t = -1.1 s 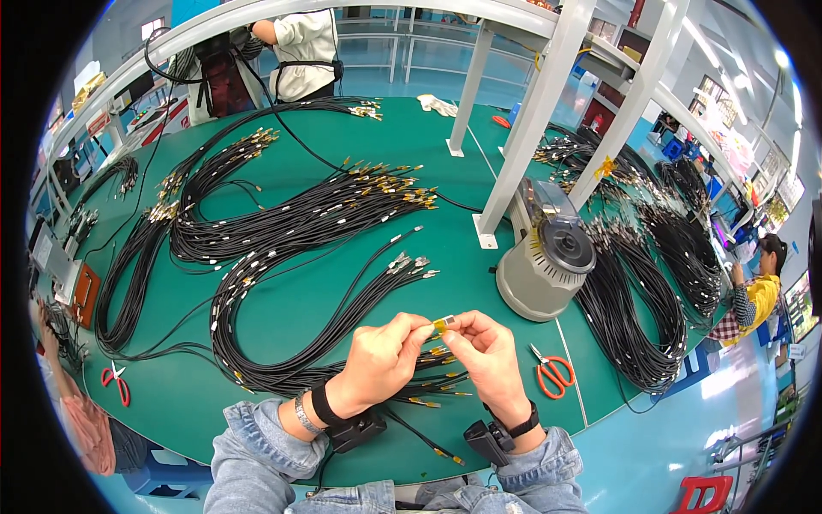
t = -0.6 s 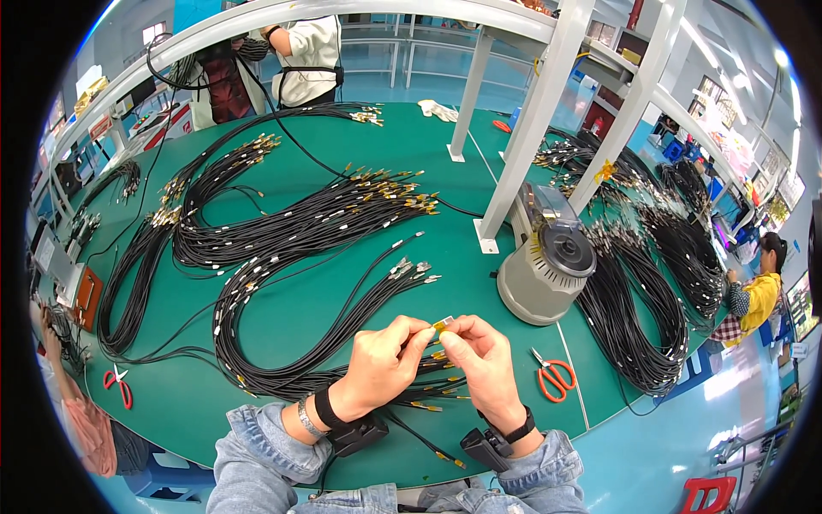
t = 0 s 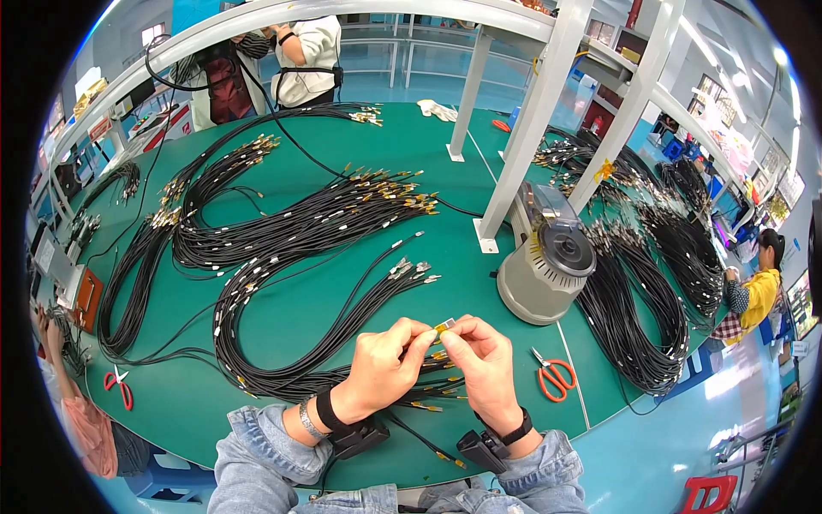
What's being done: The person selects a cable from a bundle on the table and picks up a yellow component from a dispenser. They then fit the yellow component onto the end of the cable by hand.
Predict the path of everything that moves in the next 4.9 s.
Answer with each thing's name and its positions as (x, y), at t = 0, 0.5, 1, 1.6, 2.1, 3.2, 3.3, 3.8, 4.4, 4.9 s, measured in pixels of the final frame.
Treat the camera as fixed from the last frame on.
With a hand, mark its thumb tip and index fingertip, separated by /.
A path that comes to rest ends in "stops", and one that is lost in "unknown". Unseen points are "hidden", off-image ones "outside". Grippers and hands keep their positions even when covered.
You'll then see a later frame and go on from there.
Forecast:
black cable with metal connector: (402, 279) (402, 279) (402, 279) (402, 279) (402, 279) (402, 279) (399, 282) (414, 283) (407, 275) (457, 292)
yellow tape piece: hidden hidden hidden hidden (534, 242) (545, 239) (574, 235) (565, 242) (549, 292) (480, 324)
left hand: (431, 336)/(425, 337) (432, 334)/(431, 349) (429, 329)/(435, 359) (422, 327)/(417, 320) (376, 308)/(378, 298) (374, 308)/(376, 299) (373, 306)/(375, 298) (397, 304)/(393, 294) (394, 292)/(388, 284) (445, 300)/(450, 289)
right hand: (445, 338)/(445, 337) (445, 340)/(445, 339) (447, 337)/(449, 338) (513, 288)/(503, 281) (540, 247)/(533, 252) (560, 246)/(554, 248) (576, 241)/(571, 234) (564, 258)/(563, 248) (564, 299)/(547, 295) (486, 330)/(482, 331)

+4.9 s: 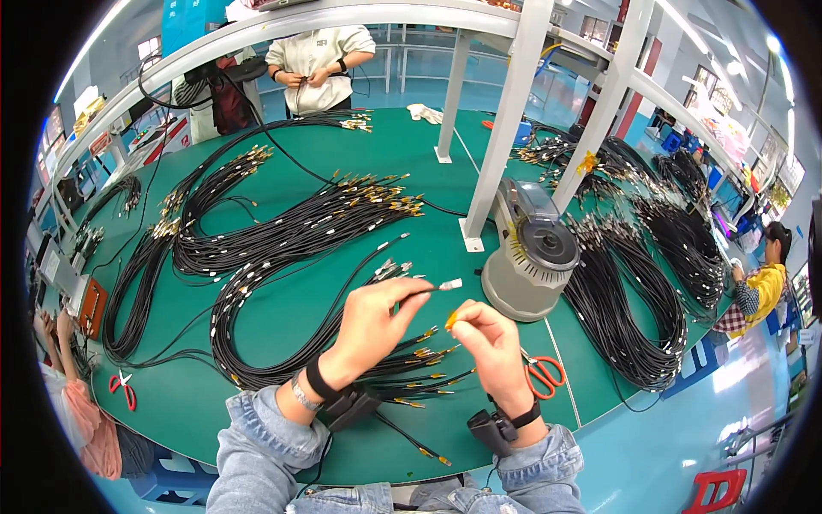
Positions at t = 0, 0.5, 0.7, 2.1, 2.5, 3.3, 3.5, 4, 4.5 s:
black cable with metal connector: (429, 289) (435, 316) (432, 318) (443, 327) (444, 327) (444, 326) (439, 325) (435, 329) (433, 331)
yellow tape piece: (452, 320) (449, 319) (447, 321) (452, 327) (452, 328) (450, 328) (443, 330) stops
left hand: (420, 298)/(425, 286) (417, 327)/(425, 312) (420, 324)/(430, 310) unknown
right hand: (458, 326)/(455, 327) (445, 334)/(446, 340) (446, 334)/(447, 339) (447, 333)/(448, 343) (448, 333)/(452, 343) (447, 337)/(446, 340) (446, 339)/(443, 337) stops

